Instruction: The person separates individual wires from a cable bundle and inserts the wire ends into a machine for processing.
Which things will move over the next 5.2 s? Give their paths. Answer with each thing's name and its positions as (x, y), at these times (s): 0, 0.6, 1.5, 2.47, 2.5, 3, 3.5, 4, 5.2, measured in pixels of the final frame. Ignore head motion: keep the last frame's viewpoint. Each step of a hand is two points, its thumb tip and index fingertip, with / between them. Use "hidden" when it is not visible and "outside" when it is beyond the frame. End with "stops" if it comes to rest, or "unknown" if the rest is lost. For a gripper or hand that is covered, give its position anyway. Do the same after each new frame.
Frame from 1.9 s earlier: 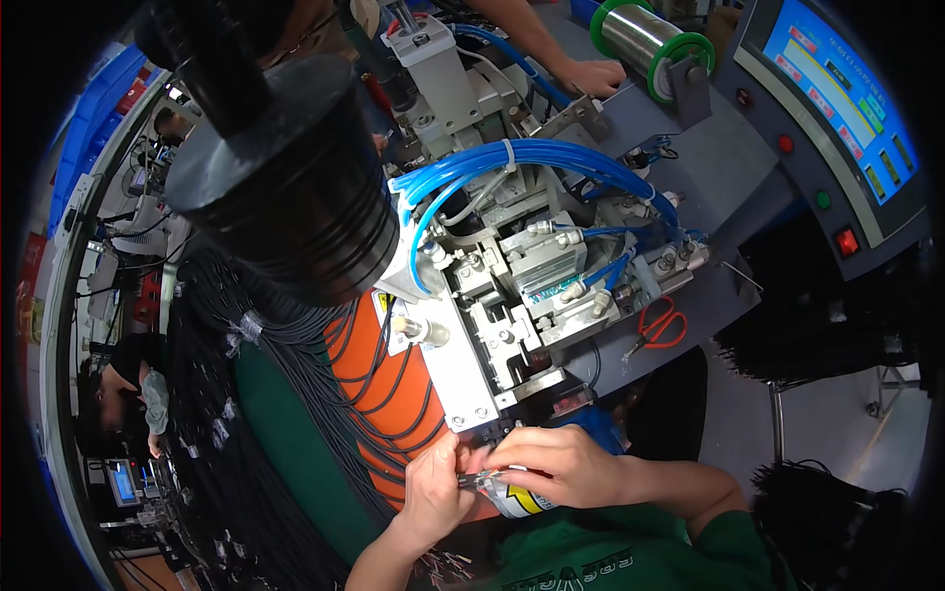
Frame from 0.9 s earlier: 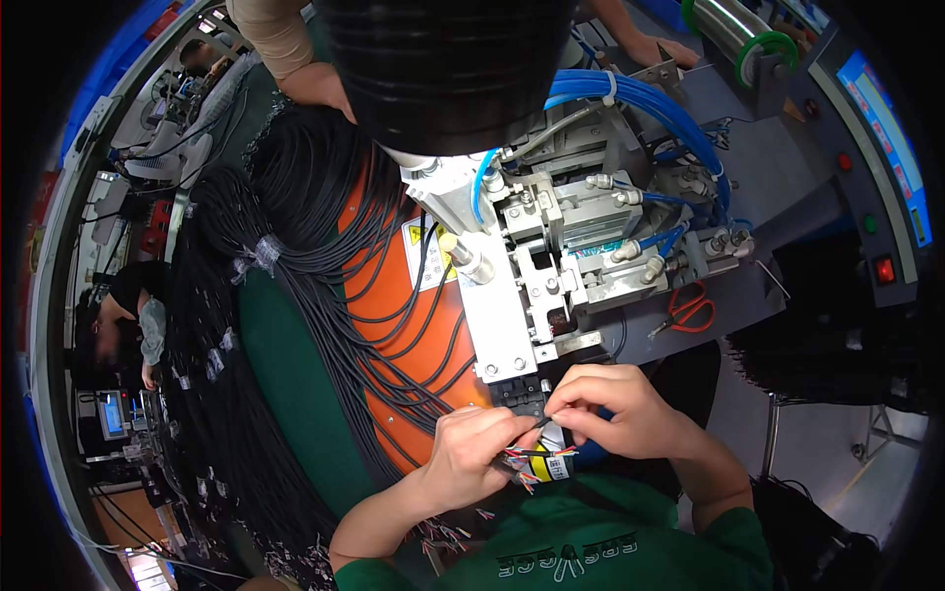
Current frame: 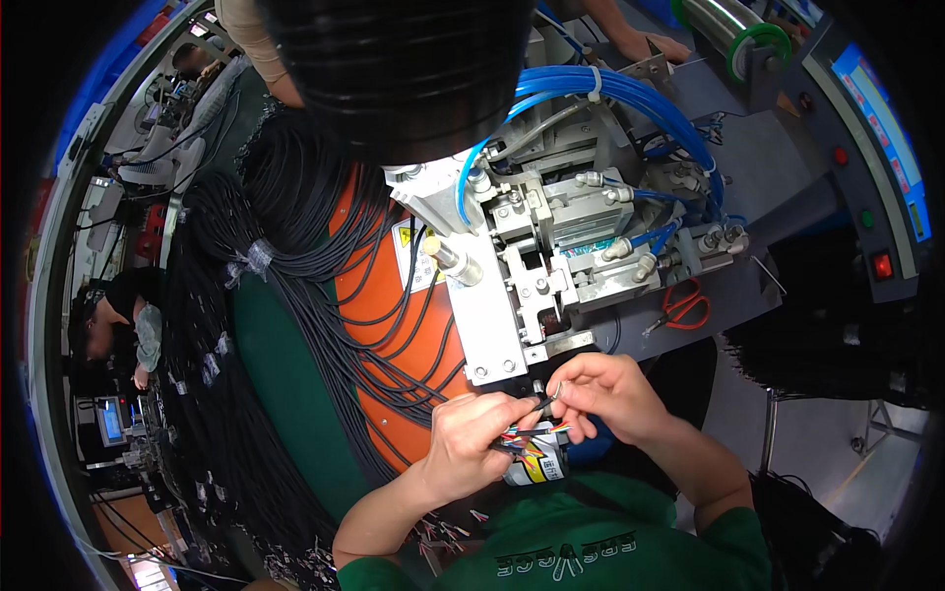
bunch of black cables with stripped ends: (505, 442) (504, 449) (506, 452) (519, 454) (519, 454) (530, 448) (489, 441) (485, 447) (489, 439)
left hand: (531, 428)/(535, 404) (537, 423)/(523, 422) (527, 435)/(519, 430) (511, 445)/(543, 394) (513, 444)/(544, 394) (517, 431)/(540, 386) (494, 427)/(493, 391) (514, 441)/(519, 418) (519, 440)/(509, 445)
right hand: (564, 396)/(549, 390) (538, 423)/(530, 390) (550, 403)/(551, 393) (552, 394)/(559, 387) (552, 394)/(559, 387) (556, 383)/(557, 376) (546, 435)/(536, 416) (551, 414)/(534, 400) (548, 406)/(533, 398)

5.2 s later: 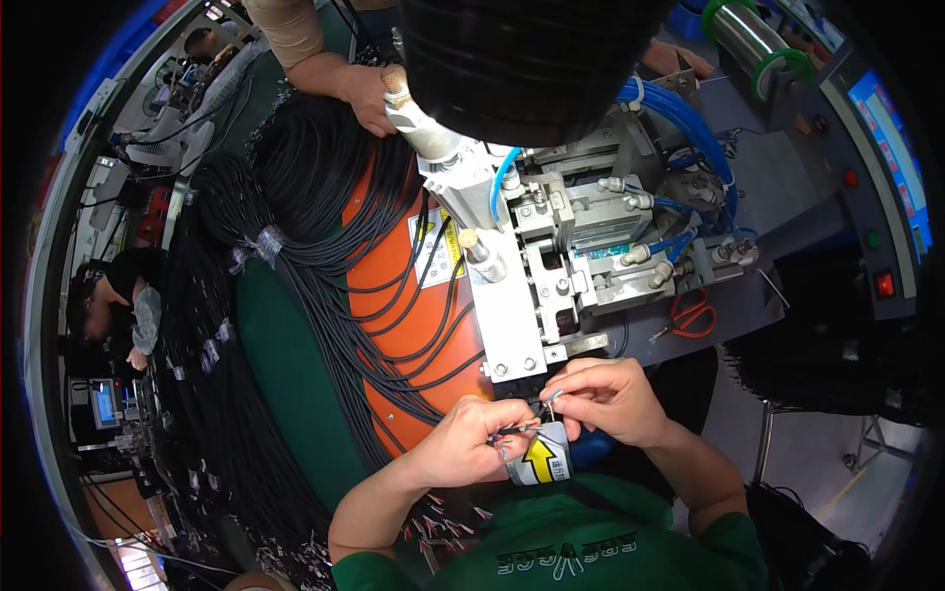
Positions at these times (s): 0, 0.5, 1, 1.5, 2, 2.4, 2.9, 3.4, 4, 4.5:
bunch of black cables with stripped ends: (496, 437) (529, 450) (526, 451) (522, 451) (521, 452) (535, 447) (496, 441) (482, 437) (520, 443) (517, 446)
black cable with colored wire ends: (540, 409) (543, 388) (543, 388) (542, 388) (542, 389) (543, 388) (531, 386) hidden hidden hidden
black cable with colored wire ends: hidden hidden hidden hidden hidden hidden hidden (515, 411) (542, 406) (536, 406)
left hand: (526, 439)/(516, 443) (519, 439)/(546, 390) (524, 438)/(552, 396) (519, 440)/(551, 398) (517, 445)/(550, 397) (522, 440)/(550, 388) (498, 435)/(520, 398) (496, 422)/(496, 405) (526, 431)/(538, 408) (544, 435)/(535, 417)
right hand: (557, 405)/(542, 397) (563, 393)/(570, 390) (565, 392)/(569, 387) (566, 392)/(567, 387) (565, 396)/(567, 390) (564, 393)/(566, 384) (559, 383)/(564, 380) (535, 429)/(526, 402) (560, 405)/(549, 397) (553, 419)/(541, 392)

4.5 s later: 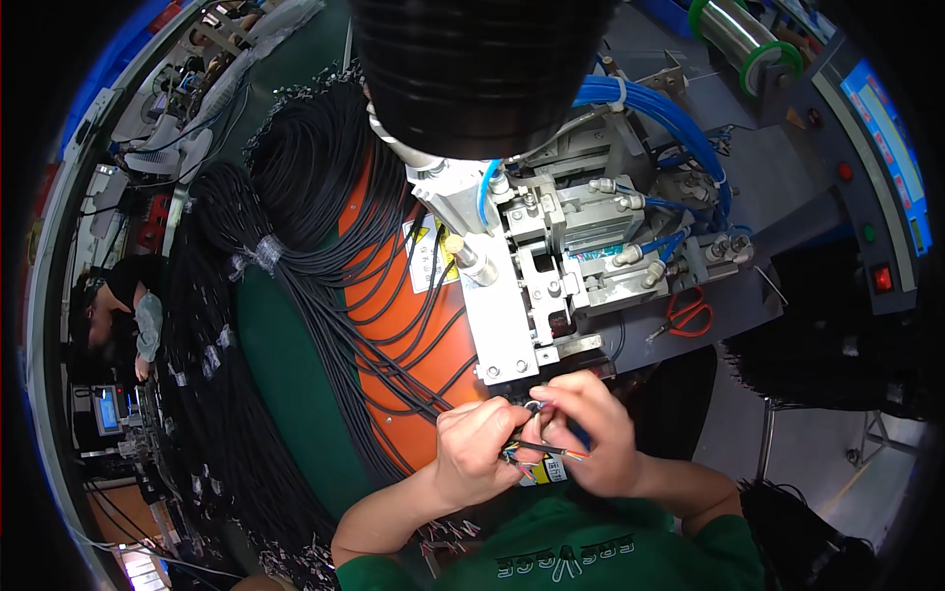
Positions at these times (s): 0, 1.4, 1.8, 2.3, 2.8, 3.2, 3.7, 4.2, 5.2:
bunch of black cables with stripped ends: (514, 448) (526, 443) (536, 446) (544, 442) (495, 438) (503, 458) (502, 461) (515, 452) (525, 455)
black cable with colored wire ends: (532, 408) (539, 391) (539, 389) (540, 386) (517, 388) hidden hidden hidden hidden
left hand: (541, 437)/(531, 419) (513, 447)/(536, 395) (521, 438)/(546, 394) (523, 433)/(549, 387) (476, 433)/(492, 399) (532, 435)/(531, 419) (539, 437)/(541, 422) (534, 435)/(528, 429) (518, 443)/(538, 393)
right hand: (549, 421)/(536, 394) (560, 397)/(567, 392) (562, 397)/(562, 388) (558, 387)/(567, 384) (561, 392)/(566, 382) (561, 407)/(555, 399) (557, 422)/(554, 413) (555, 413)/(539, 395) (558, 398)/(568, 395)

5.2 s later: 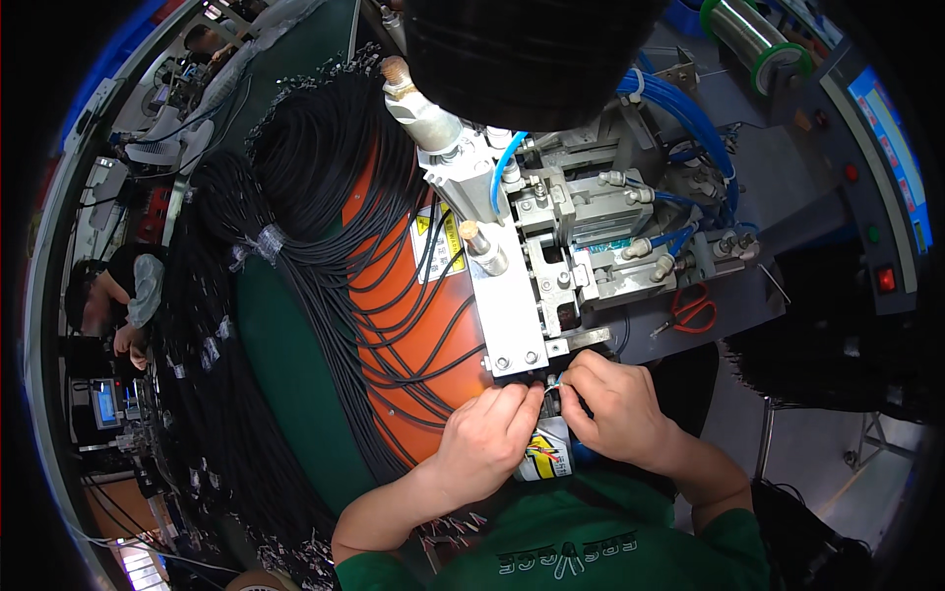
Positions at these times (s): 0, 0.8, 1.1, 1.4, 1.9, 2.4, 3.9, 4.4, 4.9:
bunch of black cables with stripped ends: (529, 449) (544, 447) (535, 442) (494, 447) (472, 459) (519, 468) (532, 453) (546, 451) (546, 450)
black cable with colored wire ends: (545, 387) (546, 380) (541, 378) (523, 384) hidden hidden hidden hidden hidden
black cable with colored wire ends: hidden hidden hidden hidden (515, 413) (549, 418) (543, 391) (545, 383) (546, 383)
left hand: (521, 436)/(543, 386) (533, 420)/(553, 381) (526, 421)/(543, 386) (490, 428)/(504, 387) (503, 430)/(507, 411) (547, 429)/(547, 417) (518, 431)/(543, 388) (525, 429)/(553, 385) (531, 424)/(552, 381)
right hand: (563, 391)/(573, 389) (567, 386)/(571, 383) (563, 376)/(567, 372) (569, 377)/(575, 373) (547, 420)/(535, 409) (560, 420)/(551, 406) (568, 389)/(573, 384) (568, 388)/(569, 379) (568, 376)/(569, 365)

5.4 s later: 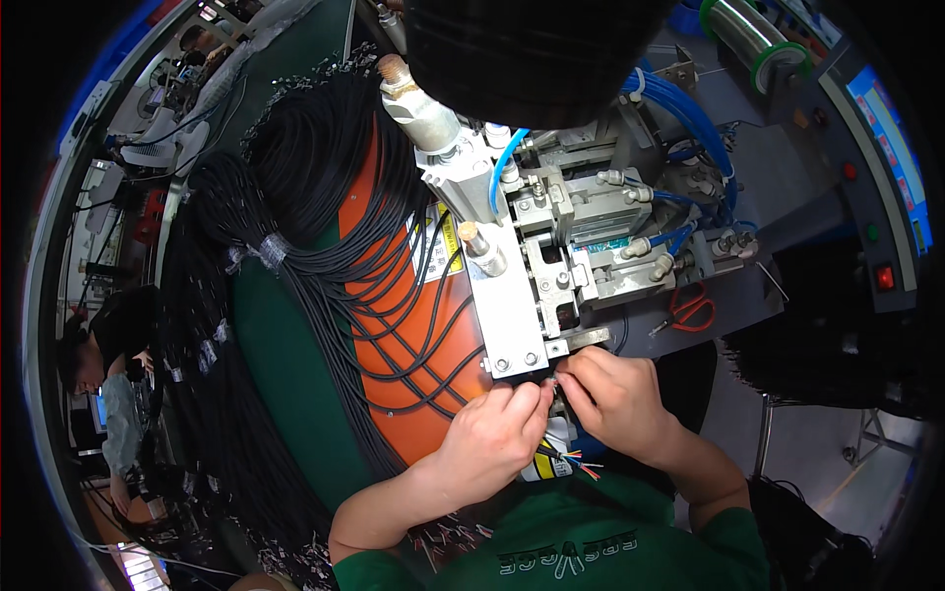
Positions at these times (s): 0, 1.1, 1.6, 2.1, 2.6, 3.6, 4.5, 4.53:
bunch of black cables with stripped ends: (546, 451) (503, 433) (512, 426) hidden hidden hidden hidden hidden
black cable with colored wire ends: hidden hidden (551, 408) (556, 392) (538, 397) (544, 381) stops
black cable with colored wire ends: hidden hidden hidden (541, 440) (516, 445) (529, 456) stops
left hand: (529, 426)/(554, 381) (521, 417)/(523, 399) (534, 425)/(547, 404) (546, 416)/(553, 397) (545, 415)/(540, 408) (527, 420)/(539, 385) (524, 430)/(548, 388) (525, 431)/(549, 388)
right hand: (570, 376)/(568, 366) (562, 440)/(557, 413) (575, 403)/(561, 393) (560, 397)/(550, 385) (561, 416)/(547, 382) (564, 386)/(574, 384) stops

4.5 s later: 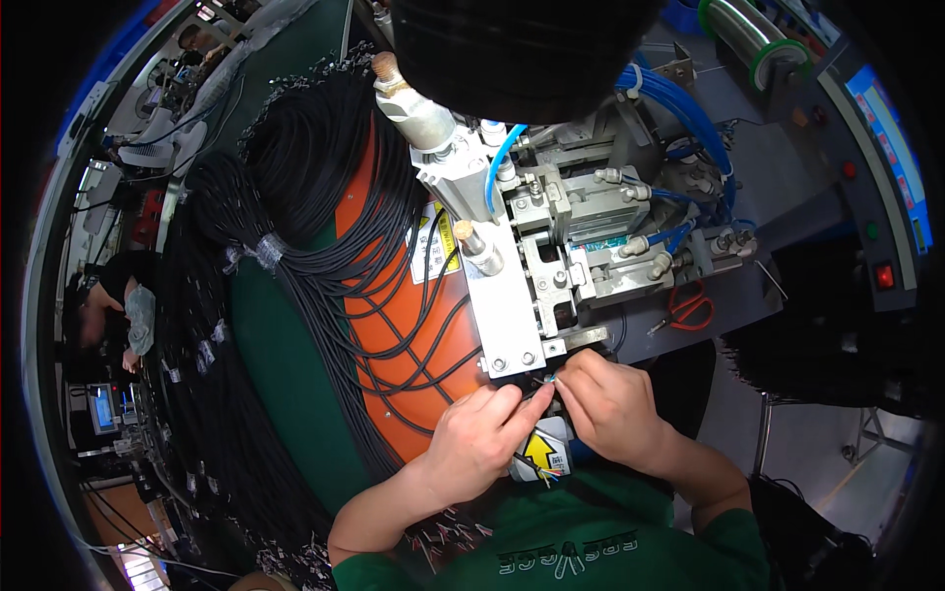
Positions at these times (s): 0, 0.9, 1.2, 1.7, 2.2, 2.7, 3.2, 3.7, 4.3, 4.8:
black cable with colored wire ends: (539, 383) (519, 384) hidden hidden hidden hidden hidden hidden hidden hidden
black cable with colored wire ends: (526, 461) (484, 465) (478, 452) (535, 404) (543, 400) (530, 393) (540, 401) (543, 387) stops
left hand: (521, 431)/(544, 388) (480, 420)/(502, 390) (473, 403)/(473, 378) (524, 419)/(525, 405) (533, 417)/(534, 399) (541, 416)/(532, 421) (537, 417)/(530, 421) (530, 413)/(532, 399) (521, 425)/(542, 387) (532, 419)/(542, 389)
right hand: (563, 387)/(565, 381) (554, 374)/(558, 372) (555, 424)/(551, 395) (553, 405)/(542, 383) (567, 399)/(552, 389) (553, 421)/(545, 385) (566, 396)/(551, 392) (564, 388)/(569, 384) (563, 387)/(565, 380) (565, 389)/(561, 371)

